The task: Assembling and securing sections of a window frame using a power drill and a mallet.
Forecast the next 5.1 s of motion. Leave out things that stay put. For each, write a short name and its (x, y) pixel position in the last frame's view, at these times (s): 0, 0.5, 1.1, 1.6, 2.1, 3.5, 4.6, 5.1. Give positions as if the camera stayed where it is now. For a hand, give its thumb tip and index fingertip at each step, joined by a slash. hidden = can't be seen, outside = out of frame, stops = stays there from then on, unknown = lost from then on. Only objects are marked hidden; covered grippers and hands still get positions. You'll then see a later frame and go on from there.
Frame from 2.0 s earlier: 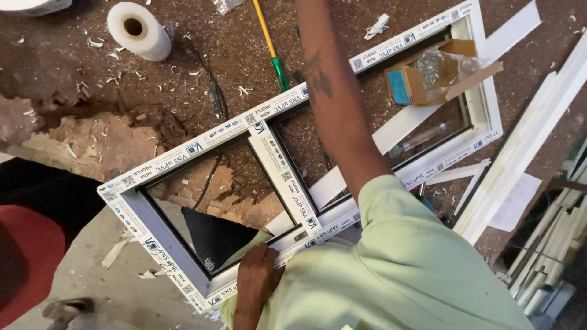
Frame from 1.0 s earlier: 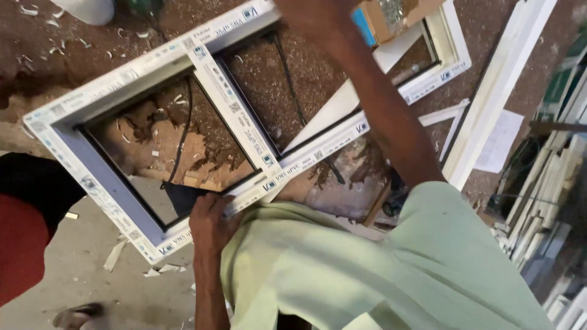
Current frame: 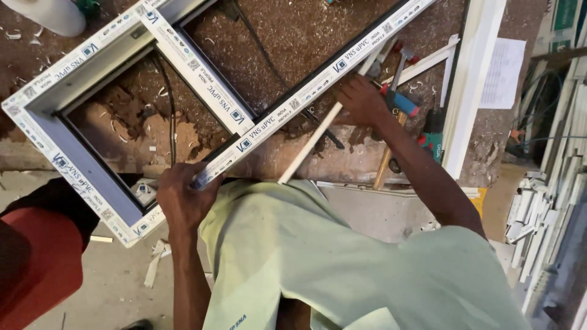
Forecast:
white uPVC window frame: (229, 60) (215, 42) (203, 57) (198, 67) (193, 73) (191, 54) (172, 50) (224, 54)
red-faced mallet with steel shaft and black grip: (398, 78) (402, 74) (407, 71) (481, 141) (279, 154) (200, 47) (358, 120) (324, 82)
long flat white uPVC strip: (338, 108) (405, 82) (379, 55) stops
left hand: (219, 177)/(203, 166) (218, 169)/(209, 155) (218, 121)/(208, 127) (203, 96)/(163, 97) (184, 86)/(132, 86) (180, 78)/(129, 76) (215, 92)/(162, 78) (280, 145)/(260, 131)
right hand: (330, 125)/(337, 98) (406, 105)/(409, 93) (406, 106)/(414, 93) (439, 146)/(471, 137) (271, 188)/(271, 186) (179, 90)/(190, 104) (349, 137)/(347, 144) (385, 107)/(391, 103)

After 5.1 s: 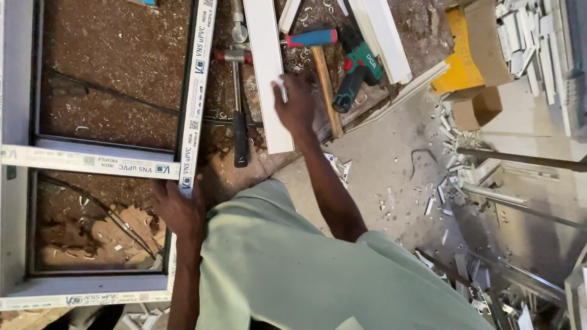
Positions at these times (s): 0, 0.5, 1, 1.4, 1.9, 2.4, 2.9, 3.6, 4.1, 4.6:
white uPVC window frame: (101, 128) (99, 129) (80, 112) (12, 162) stops
red-faced mallet with steel shaft and black grip: (238, 101) (238, 101) (238, 101) (238, 101) (238, 101) (238, 101) (238, 101) (199, 88) (83, 170) (85, 187)
short white glazing bead: (291, 13) outside outside outside outside outside (11, 208) (6, 218) (1, 215) (9, 216)
left hand: (199, 175)/(175, 173) (199, 174)/(176, 171) (175, 190)/(142, 186) outside outside outside outside/(10, 227) outside/(4, 232) outside/(3, 239) outside/(5, 236)
right hand: (277, 85)/(281, 78) outside outside outside outside outside (211, 144)/(214, 125) (182, 156)/(181, 123) (101, 195)/(68, 191) (101, 199)/(69, 188)

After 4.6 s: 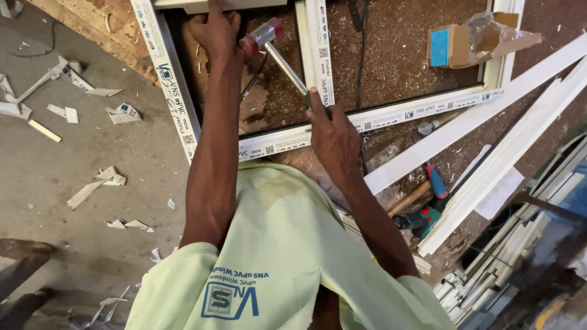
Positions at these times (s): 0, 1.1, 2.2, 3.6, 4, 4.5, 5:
red-faced mallet with steel shaft and black grip: (289, 73) (303, 76) (315, 68) (315, 87) (318, 84) (314, 82) (317, 87)
short white glazing bead: (225, 3) (256, 5) (241, 5) outside outside outside outside
left hand: outside/(212, 10) outside/(226, 17) (223, 2)/(210, 15) outside outside/(199, 2) outside outside
right hand: (316, 113)/(323, 87) (312, 118)/(322, 100) (323, 114)/(332, 91) (317, 122)/(324, 107) (319, 121)/(326, 106) (318, 120)/(326, 105) (325, 121)/(332, 105)

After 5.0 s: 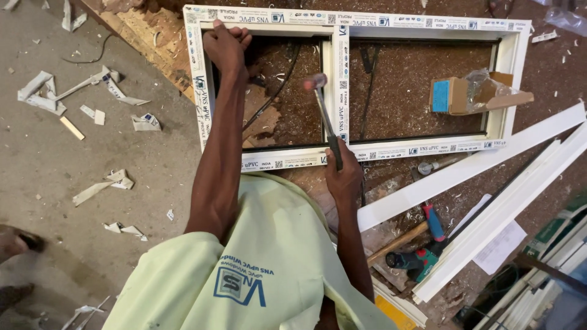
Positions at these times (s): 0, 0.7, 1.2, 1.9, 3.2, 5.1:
white uPVC window frame: (358, 87) (358, 87) (345, 73) (334, 71) (394, 91) (532, 196)
red-faced mallet with steel shaft and black grip: (326, 119) (320, 95) (323, 72) (316, 50) (388, 165) (513, 254)
green cordless drill: (415, 262) (415, 262) (415, 262) (415, 262) (415, 262) (459, 322)
short white glazing bead: (266, 29) (272, 36) (272, 40) (276, 35) stops
left hand: (214, 23)/(225, 29) (214, 21)/(229, 30) (228, 22)/(211, 27) (239, 33)/(231, 10) (270, 47)/(265, 12) unknown
right hand: (331, 149)/(339, 135) (360, 88)/(351, 75) (349, 90)/(352, 72) (347, 70)/(347, 52) (358, 189)/(364, 186) (441, 301)/(452, 298)

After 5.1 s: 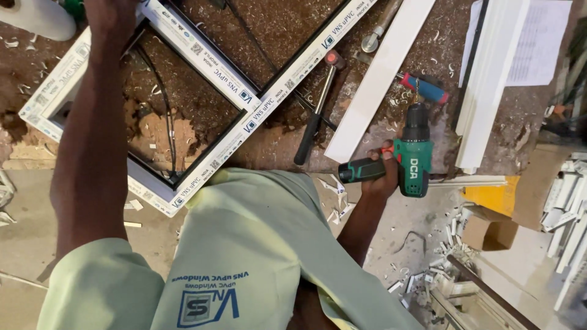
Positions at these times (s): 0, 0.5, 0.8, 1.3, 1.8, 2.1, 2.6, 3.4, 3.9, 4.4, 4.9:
green cordless drill: (413, 160) (409, 151) (407, 146) (405, 145) (396, 143) (397, 140) (395, 141) (390, 134) (386, 133) (378, 125) (347, 115)
right hand: (387, 153)/(402, 136) (379, 144)/(395, 132) (377, 142)/(393, 127) (377, 142)/(392, 127) (368, 143)/(382, 126) (369, 142)/(383, 128) (368, 139)/(381, 127) (364, 136)/(378, 121) (360, 137)/(370, 123) (351, 132)/(361, 115) (321, 133)/(324, 115)

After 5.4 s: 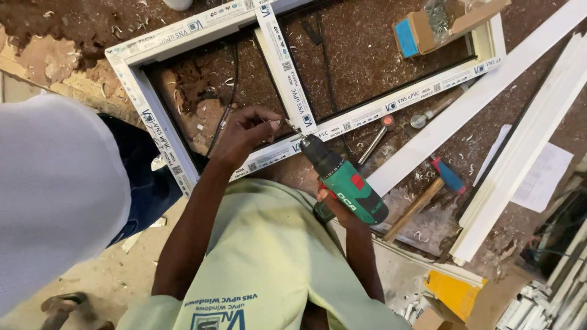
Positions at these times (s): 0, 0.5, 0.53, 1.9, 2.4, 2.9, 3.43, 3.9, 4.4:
green cordless drill: (349, 186) (324, 171) (322, 171) (303, 187) (302, 183) (291, 186) (319, 181) (319, 176) (322, 169)
small screw: (286, 122) (257, 105) (256, 105) (238, 110) (232, 100) (227, 109) (236, 99) hidden hidden
left hand: (276, 125)/(278, 122) (251, 106)/(255, 102) (249, 105)/(254, 102) (230, 98)/(231, 108) (226, 87)/(224, 101) (225, 100)/(218, 109) (227, 86)/(222, 102) (246, 88)/(240, 102) (241, 103)/(247, 101)
right hand: (323, 192)/(325, 180) (296, 180)/(297, 172) (295, 180)/(296, 172) (297, 189)/(296, 179) (293, 202)/(294, 193) (279, 188)/(284, 174) (296, 186)/(299, 178) (292, 175)/(297, 164) (297, 167)/(304, 153)

